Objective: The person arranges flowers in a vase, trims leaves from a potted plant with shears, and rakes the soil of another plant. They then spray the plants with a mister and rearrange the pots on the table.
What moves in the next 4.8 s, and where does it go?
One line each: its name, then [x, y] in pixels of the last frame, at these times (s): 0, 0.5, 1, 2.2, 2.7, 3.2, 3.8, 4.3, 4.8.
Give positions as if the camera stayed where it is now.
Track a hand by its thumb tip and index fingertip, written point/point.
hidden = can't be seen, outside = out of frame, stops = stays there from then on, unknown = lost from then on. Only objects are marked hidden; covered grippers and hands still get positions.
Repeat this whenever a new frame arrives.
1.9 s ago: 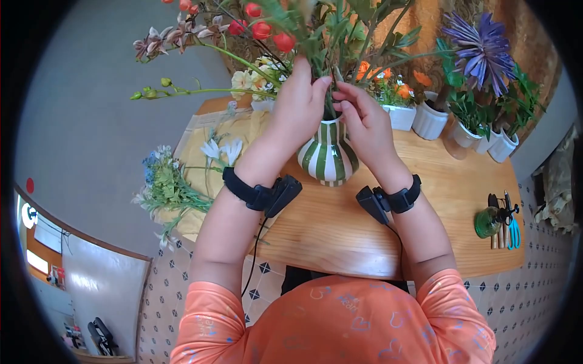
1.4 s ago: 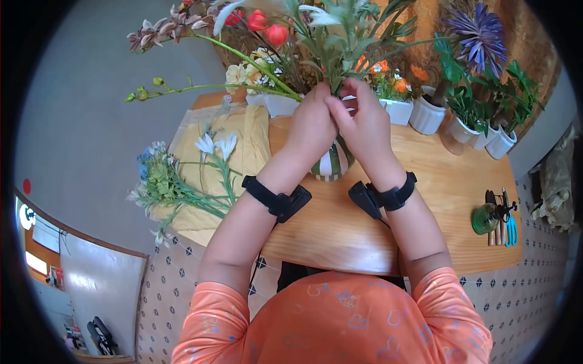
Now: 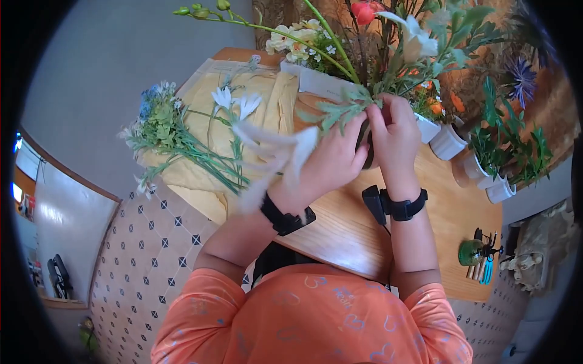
green and white striped vase: [364, 146] [354, 135] [356, 140] stops
white lily stem with leaves: [373, 91] [378, 65] stops
pale lavender pompom flower stem: [232, 80] [232, 80] [232, 80] [232, 80] [220, 87] [211, 98] [208, 117] [226, 123] [215, 133]
left hand: [364, 149]/[367, 112] [339, 157]/[338, 122] [211, 153]/[204, 155] [206, 140]/[195, 143] [199, 134]/[200, 139] [216, 153]/[220, 158] [198, 141]/[204, 121] [218, 146]/[218, 135] [173, 142]/[170, 137]
right hand: [372, 106]/[384, 100] [381, 125]/[373, 132] [244, 179]/[248, 176] [257, 191]/[260, 188] [271, 194]/[273, 191] [273, 191]/[274, 187] [271, 189]/[265, 180] [290, 195]/[289, 187] [301, 198]/[300, 192]

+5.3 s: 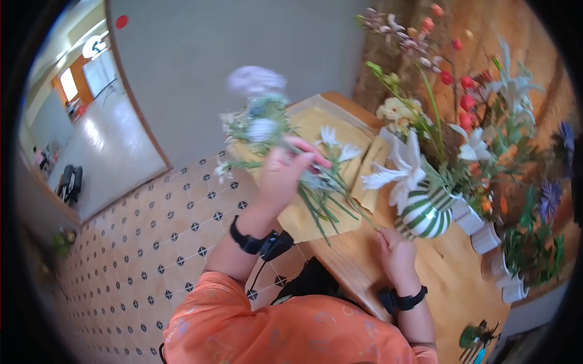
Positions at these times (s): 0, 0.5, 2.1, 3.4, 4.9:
white lily stem with leaves: [465, 162] [465, 162] [465, 162] [465, 162] [494, 166]
pale lavender pompom flower stem: [305, 162] [365, 108] hidden [460, 141] [467, 131]
left hand: [309, 154]/[309, 148] [319, 78]/[327, 62] unknown
right hand: [380, 236]/[381, 233] [461, 171]/[463, 163] unknown

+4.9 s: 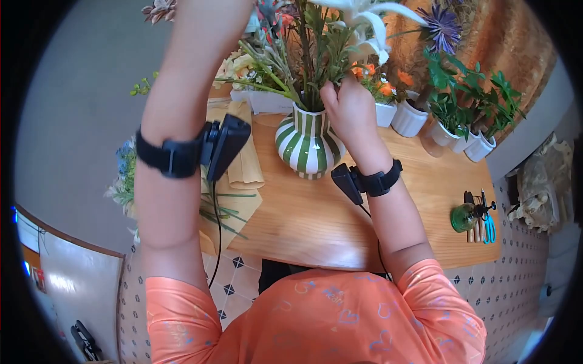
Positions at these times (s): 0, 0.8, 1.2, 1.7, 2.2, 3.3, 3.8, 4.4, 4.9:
green and white striped vase: [310, 143] [310, 143] [310, 143] [310, 143] [310, 143] [315, 145] [312, 137] [263, 123] [253, 119]
white lily stem with leaves: [342, 50] [367, 62] [372, 78] [373, 78] [366, 80] [362, 83] [330, 90] [233, 76] [218, 72]
pale lavender pompom flower stem: [264, 41] [264, 49] [251, 62] [280, 105] [238, 71] [257, 73] [259, 72] [202, 65] [180, 67]
left hand: outside [254, 20]/[254, 23] [255, 54]/[244, 44] [302, 122]/[288, 117] [294, 82]/[290, 101] [309, 128]/[294, 119] [314, 153]/[305, 124] [258, 127]/[244, 106] [249, 128]/[231, 108]
right hand: [329, 83]/[339, 86] [338, 89]/[343, 102] [337, 99]/[340, 104] [340, 100]/[338, 106] [339, 103]/[337, 103] [337, 116]/[340, 113] [318, 162]/[338, 122] [263, 141]/[284, 102] [253, 138]/[275, 99]

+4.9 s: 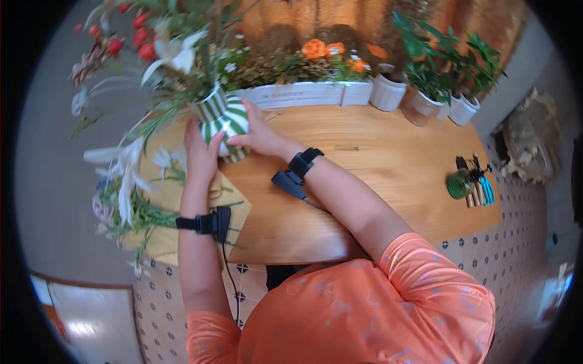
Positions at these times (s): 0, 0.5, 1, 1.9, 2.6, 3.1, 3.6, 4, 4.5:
green and white striped vase: [224, 123] [233, 121] [243, 116] stops
money tree in white ribbed pot: [389, 90] [389, 90] [389, 90] [396, 93] [401, 114] [400, 151] [397, 155] stops
left hand: [222, 134]/[200, 116] [227, 139]/[203, 121] [316, 159]/[308, 175] [407, 94]/[404, 79] [408, 113]/[408, 109] [402, 163]/[405, 157] [382, 165]/[385, 153] [337, 187]/[339, 174] [351, 181]/[352, 168]
right hand: [228, 143]/[243, 97] [253, 151]/[264, 119] [370, 161]/[364, 160] [454, 199]/[451, 200] [451, 201]/[449, 202] [452, 201]/[451, 201] [488, 196]/[489, 196] [485, 189]/[488, 187] [483, 189]/[488, 187]

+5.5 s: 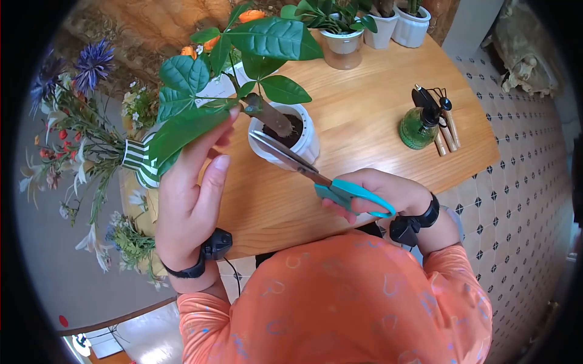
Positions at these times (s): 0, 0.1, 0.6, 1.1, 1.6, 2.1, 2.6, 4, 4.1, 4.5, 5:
money tree in white ribbed pot: [283, 132] [283, 132] [283, 132] [283, 132] [283, 132] [283, 132] [283, 132] [295, 109] [301, 97] [302, 59] [291, 48]
teal-handled shears: [328, 182] [324, 182] [316, 182] [340, 157] [319, 129] [347, 156] [361, 186] [457, 123] stops
left hand: [224, 159]/[229, 116] [226, 161]/[229, 120] [228, 176]/[223, 139] [272, 173]/[277, 144] [303, 190]/[296, 119] [249, 172]/[240, 137] [227, 165]/[196, 135] [305, 126]/[281, 90] [309, 107]/[285, 75] [302, 64]/[280, 38] [280, 56]/[269, 41]
right hand: [343, 211]/[326, 206] [341, 211]/[324, 208] [326, 211]/[313, 207] [348, 180]/[336, 179] [313, 140]/[308, 149] [358, 176]/[348, 177] [377, 217]/[368, 201] [460, 135]/[469, 127] [461, 134]/[469, 126] [465, 125]/[470, 115] [351, 37]/[359, 38]

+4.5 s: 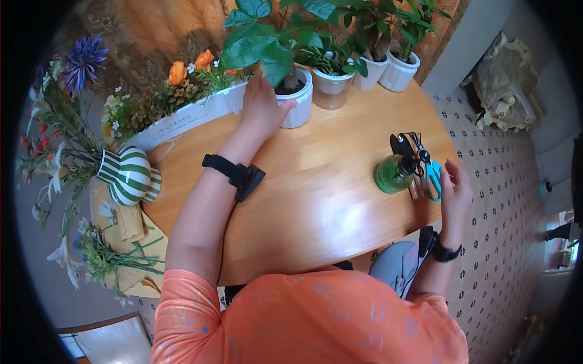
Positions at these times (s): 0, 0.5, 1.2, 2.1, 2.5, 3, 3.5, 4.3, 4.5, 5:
money tree in white ribbed pot: [291, 96] [281, 82] stops
round-leaf plant in white and clear pot: [332, 80] [330, 79] [327, 101] [239, 198] [242, 193] [235, 186] stops
small wooden-handled rake: [423, 180] [423, 180] [423, 180] [423, 180] [423, 180] [423, 180] [423, 180] [419, 178] [456, 185] [267, 212]
left hand: [290, 101]/[274, 72] [269, 89]/[261, 71] [316, 119]/[309, 96] [247, 225]/[229, 196] [249, 227]/[235, 202] [247, 215]/[228, 194] [240, 218]/[227, 198] [233, 220]/[218, 200] [229, 216]/[215, 196] [231, 215]/[221, 191]
right hand: [440, 173]/[445, 164] [342, 79]/[348, 80] [342, 102]/[343, 96] [291, 225]/[275, 194] [377, 197]/[375, 212] [446, 176]/[449, 171] [437, 178]/[444, 165] [427, 174]/[433, 173] [450, 186]/[452, 181] [308, 221]/[310, 207]

